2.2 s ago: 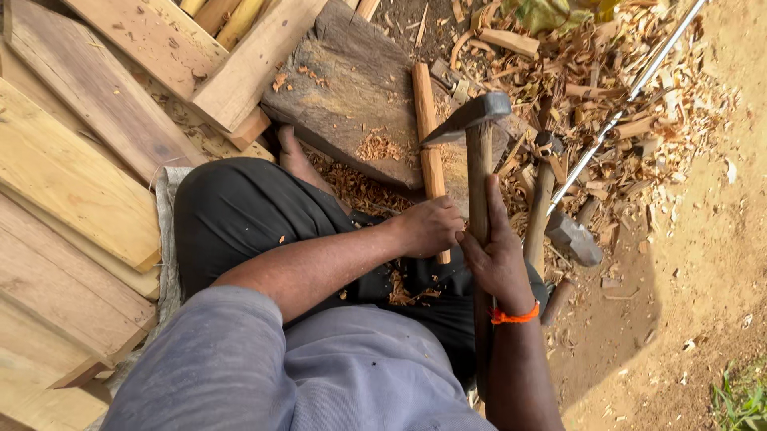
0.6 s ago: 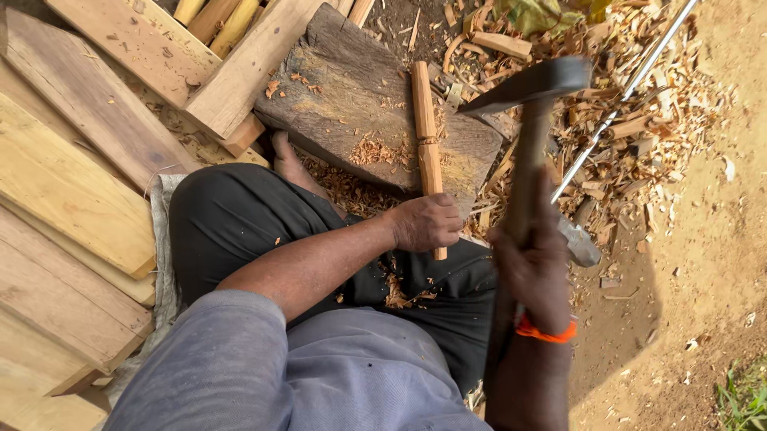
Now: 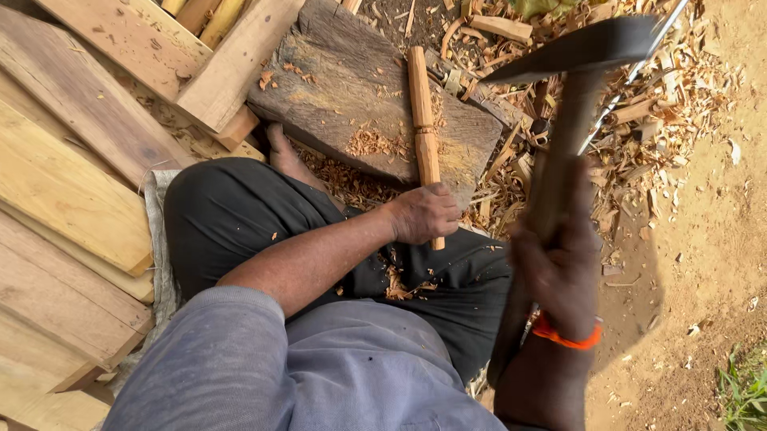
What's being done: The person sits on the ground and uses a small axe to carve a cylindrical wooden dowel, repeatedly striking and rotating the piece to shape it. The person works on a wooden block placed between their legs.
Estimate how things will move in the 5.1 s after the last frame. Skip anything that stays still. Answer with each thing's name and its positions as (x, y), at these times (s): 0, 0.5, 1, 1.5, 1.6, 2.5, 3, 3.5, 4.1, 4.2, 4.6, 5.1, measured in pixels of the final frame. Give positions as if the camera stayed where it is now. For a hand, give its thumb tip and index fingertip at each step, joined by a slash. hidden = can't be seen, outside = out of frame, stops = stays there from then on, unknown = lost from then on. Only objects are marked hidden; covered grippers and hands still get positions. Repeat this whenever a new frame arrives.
small axe (adze) with wooden handle: (562, 162) (473, 158) (550, 159) (596, 158) (478, 165) (667, 168) (625, 165) (622, 164) (541, 144) (603, 156) (524, 159) (498, 162)
right hand: (521, 239)/(592, 181) (458, 224)/(489, 163) (500, 234)/(556, 174) (525, 232)/(612, 177) (485, 226)/(541, 163) (551, 234)/(665, 185) (539, 230)/(636, 180) (533, 231)/(619, 174) (498, 228)/(556, 164) (521, 231)/(606, 171) (491, 231)/(545, 171) (479, 225)/(527, 165)

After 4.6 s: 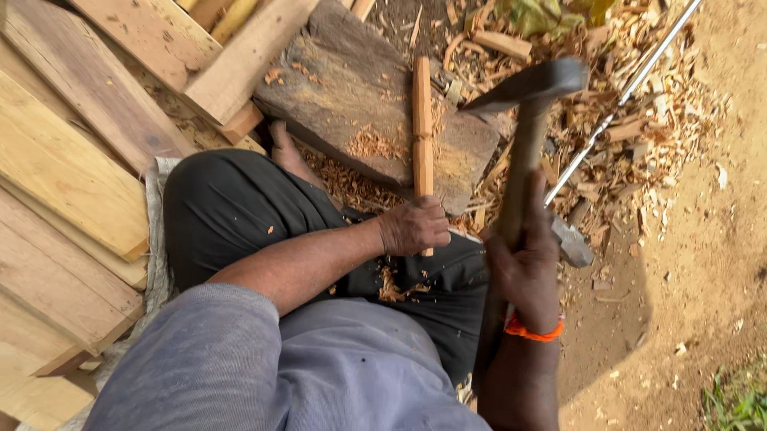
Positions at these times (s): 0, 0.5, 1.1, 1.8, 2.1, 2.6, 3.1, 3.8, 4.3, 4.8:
small axe (adze) with wooden handle: (524, 168) (499, 170) (619, 168) (505, 196) (497, 229) (477, 245) (468, 245) (468, 245) (464, 225) (515, 219)
short wooden dowel piece: (422, 97) (415, 98) (421, 98) (430, 113) (446, 159) (496, 324) (404, 304) (517, 266) (422, 121) (475, 121)
short wooden dowel piece: (424, 195) (423, 195) (425, 197) (427, 210) (406, 230) (348, 238) (322, 239) (377, 250) (380, 238) (380, 238)
left hand: (439, 239)/(432, 241) (434, 242)/(431, 240) (436, 242)/(431, 242) (434, 267)/(441, 266) (437, 304)/(439, 305) (437, 366)/(432, 349) (422, 323)/(408, 301) (443, 248)/(431, 220) (435, 94)/(431, 75) (498, 123)/(489, 91)
right hand: (490, 236)/(545, 178) (478, 230)/(527, 173) (531, 252)/(617, 204) (481, 255)/(528, 204) (495, 283)/(521, 230) (456, 289)/(506, 243) (403, 323)/(411, 291) (482, 278)/(507, 234) (450, 239)/(487, 191) (501, 243)/(542, 195)

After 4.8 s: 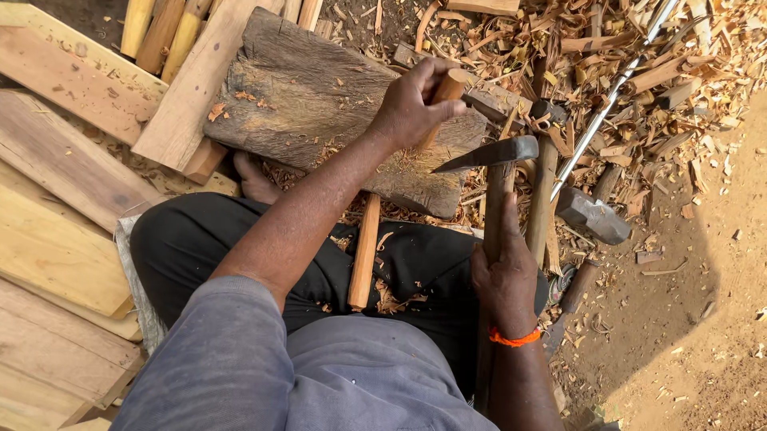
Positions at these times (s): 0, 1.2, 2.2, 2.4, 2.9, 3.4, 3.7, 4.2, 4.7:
small axe (adze) with wooden handle: (496, 215) (547, 211) (493, 206) (429, 204) (435, 205) (447, 213) (485, 202) (483, 207) (481, 217)
short wooden dowel piece: (439, 109) (388, 134) (389, 135) (384, 133) (385, 133) (386, 136) (380, 140) (379, 148) (384, 146)
left hand: (463, 107)/(450, 70) (405, 98)/(408, 116) (404, 101)/(418, 102) (404, 94)/(413, 108) (405, 93)/(406, 99) (389, 94)/(400, 116) (395, 106)/(395, 123) (398, 118)/(395, 129) (402, 103)/(399, 112)
right hand: (482, 246)/(516, 190) (480, 251)/(560, 179) (433, 244)/(468, 167) (419, 235)/(431, 167) (420, 235)/(429, 166) (426, 240)/(443, 175) (448, 249)/(475, 183) (451, 251)/(484, 182) (445, 248)/(476, 183)

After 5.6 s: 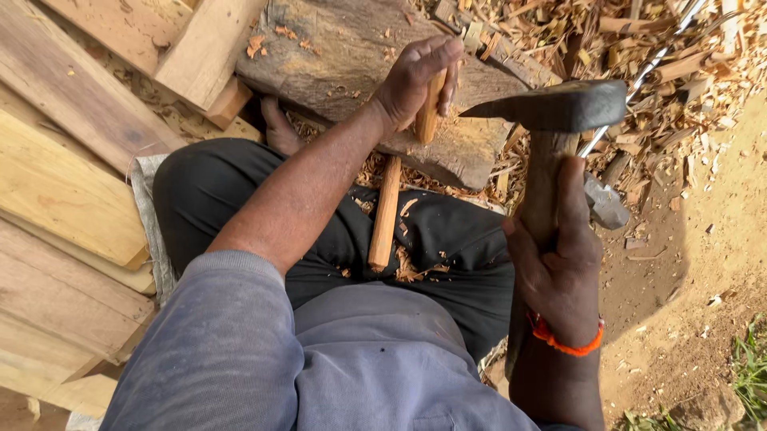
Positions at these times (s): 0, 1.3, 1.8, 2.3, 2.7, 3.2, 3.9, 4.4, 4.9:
small axe (adze) with wooden handle: (543, 192) (531, 213) (620, 194) (620, 183) (580, 165) (537, 170) (541, 163) (541, 160) (564, 170)
short wooden dowel piece: (431, 103) (461, 86) (469, 87) stops
left hand: (453, 49)/(452, 71) (475, 65)/(466, 48) (483, 46)/(473, 24) (480, 48)/(470, 29) (478, 48)/(465, 26) (479, 52)/(470, 43) (479, 49)/(472, 48) (486, 54)/(469, 34) (478, 61)/(473, 32)
right hand: (505, 224)/(557, 161) (504, 233)/(558, 181) (563, 224)/(658, 175) (560, 215)/(643, 168) (543, 200)/(619, 143) (513, 199)/(556, 143) (515, 192)/(574, 130) (510, 186)/(560, 127) (533, 199)/(605, 139)

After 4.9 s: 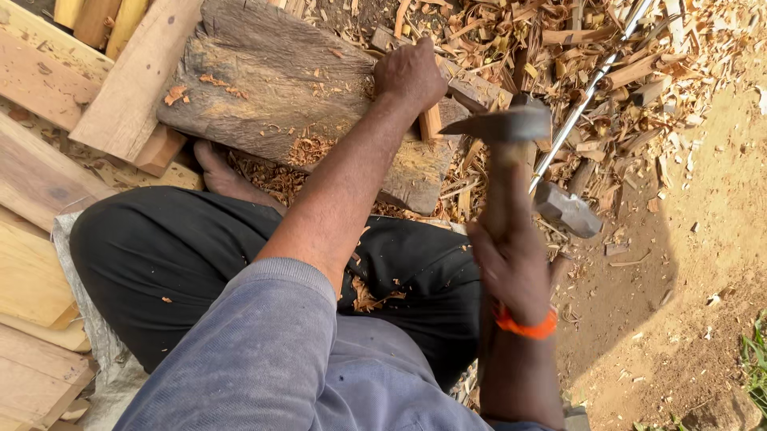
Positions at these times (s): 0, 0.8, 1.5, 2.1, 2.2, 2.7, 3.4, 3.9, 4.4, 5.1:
small axe (adze) with wooden handle: (503, 198) (479, 200) (541, 220) (488, 205) (506, 209) (519, 204) (467, 190) (473, 199) (528, 253) (481, 238)
short wooden dowel piece: (427, 104) (429, 107) (424, 110) (423, 108) (421, 113) (420, 109) (419, 108) (422, 108) (399, 151) (395, 131)
left hand: (431, 81)/(422, 53) (438, 83)/(424, 74) (419, 81)/(414, 81) (428, 90)/(417, 68) (423, 86)/(414, 74) (421, 80)/(410, 74) (416, 69)/(397, 76) (424, 72)/(405, 51) (389, 176)/(384, 154) (390, 163)/(387, 128)
right hand: (479, 227)/(536, 165) (459, 223)/(495, 163) (494, 254)/(568, 199) (465, 228)/(503, 172) (480, 232)/(532, 173) (481, 237)/(543, 181) (449, 221)/(486, 161) (454, 228)/(496, 169) (508, 295)/(549, 235) (456, 278)/(497, 223)

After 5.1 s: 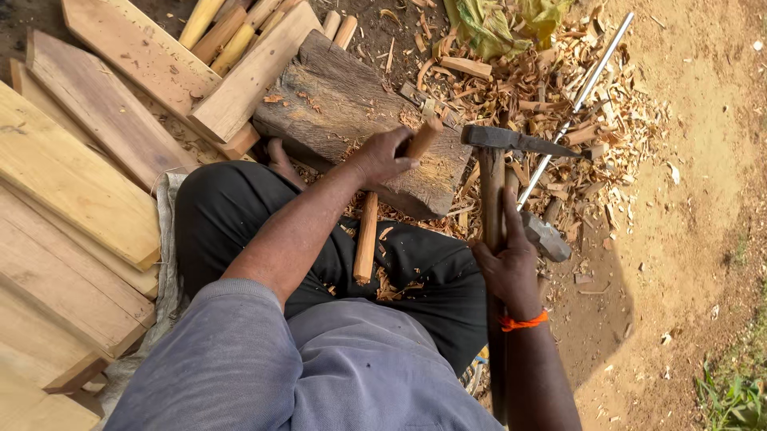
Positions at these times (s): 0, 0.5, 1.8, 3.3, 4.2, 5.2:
small axe (adze) with wooden handle: (493, 210) (449, 241) (462, 195) (451, 198) (448, 205) (452, 209)
left hand: (413, 170)/(409, 145) (424, 155)/(424, 109) (434, 125)/(433, 138) (442, 125)/(434, 129) (445, 123)/(435, 137) (439, 131)/(432, 135)
right hand: (472, 247)/(506, 194) (441, 265)/(463, 211) (453, 222)/(477, 160) (446, 216)/(464, 156) (441, 222)/(459, 162) (443, 220)/(464, 164)

